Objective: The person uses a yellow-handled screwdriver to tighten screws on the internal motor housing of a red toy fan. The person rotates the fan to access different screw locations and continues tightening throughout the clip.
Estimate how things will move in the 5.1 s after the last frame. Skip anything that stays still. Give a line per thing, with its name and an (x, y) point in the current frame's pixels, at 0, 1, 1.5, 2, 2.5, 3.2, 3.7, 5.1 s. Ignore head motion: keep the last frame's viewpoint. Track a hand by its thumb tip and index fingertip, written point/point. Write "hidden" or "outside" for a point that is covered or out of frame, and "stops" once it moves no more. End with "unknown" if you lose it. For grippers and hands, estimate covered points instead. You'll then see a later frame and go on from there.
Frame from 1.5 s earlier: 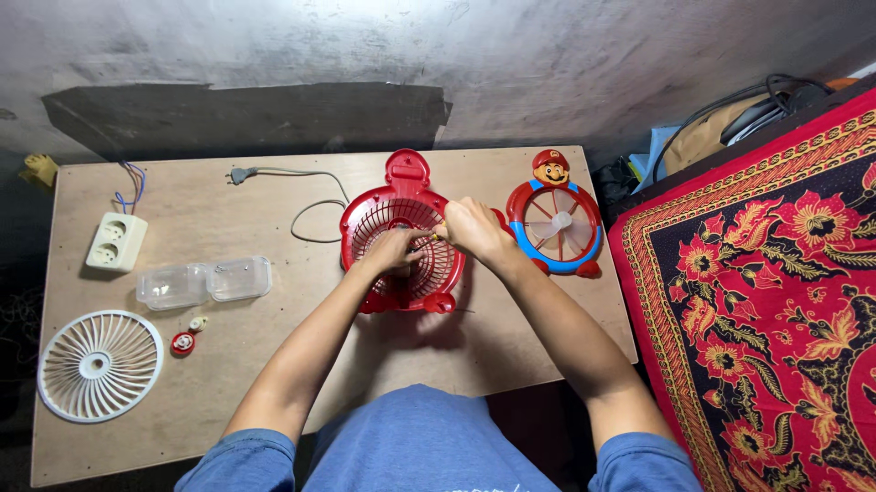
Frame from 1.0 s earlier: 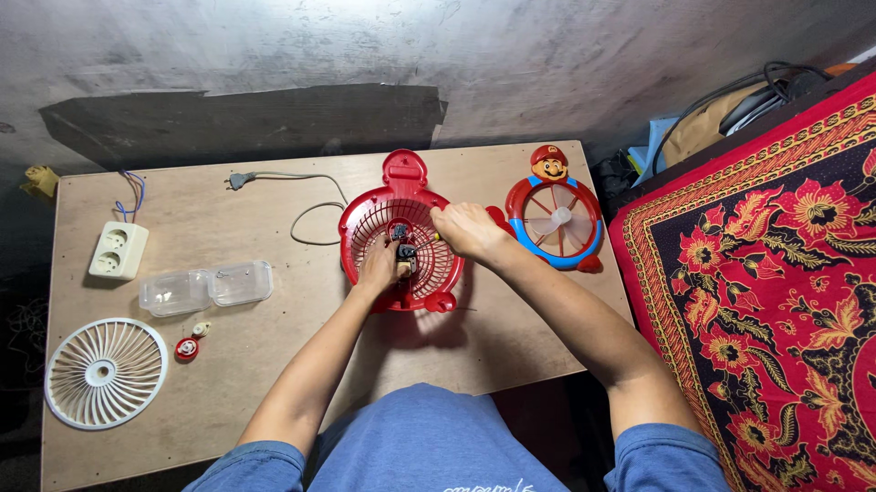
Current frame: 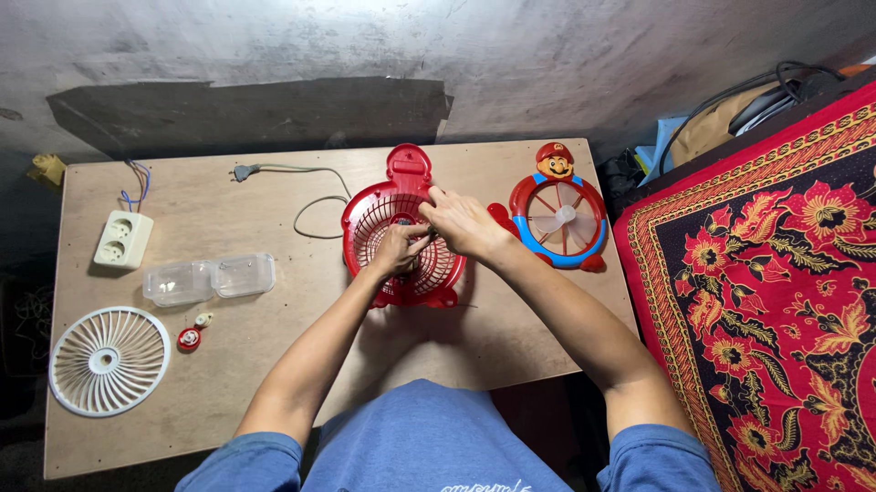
yellow-handled screwdriver: (431, 232) (431, 217) (431, 212) (428, 218) (434, 213) (429, 209) (424, 216) (433, 207)
left hand: (428, 238)/(431, 231) (422, 231)/(434, 216) (430, 229)/(424, 210) (425, 234)/(435, 222) (435, 231)/(427, 205) (428, 226)/(425, 211) (426, 232)/(431, 219) (431, 239)/(435, 192)
right hand: (442, 226)/(432, 213) (435, 230)/(422, 195) (420, 209)/(440, 208) (429, 224)/(424, 199) (423, 211)/(437, 203) (418, 208)/(440, 195) (424, 221)/(421, 196) (427, 208)/(431, 183)

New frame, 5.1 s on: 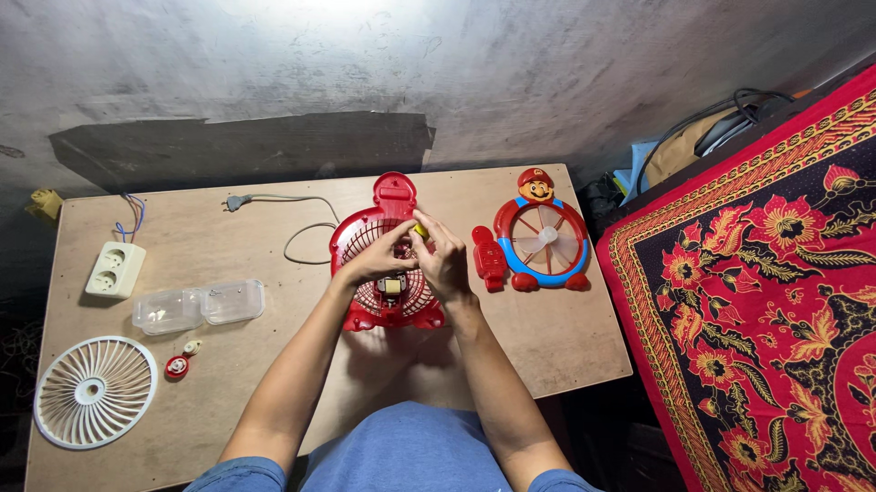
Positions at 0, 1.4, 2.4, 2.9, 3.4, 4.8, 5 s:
left hand: (419, 264)/(422, 217) (420, 250)/(418, 227) (414, 256)/(424, 211) (426, 252)/(419, 228) (417, 254)/(427, 240) (418, 258)/(423, 211) (418, 253)/(429, 236)

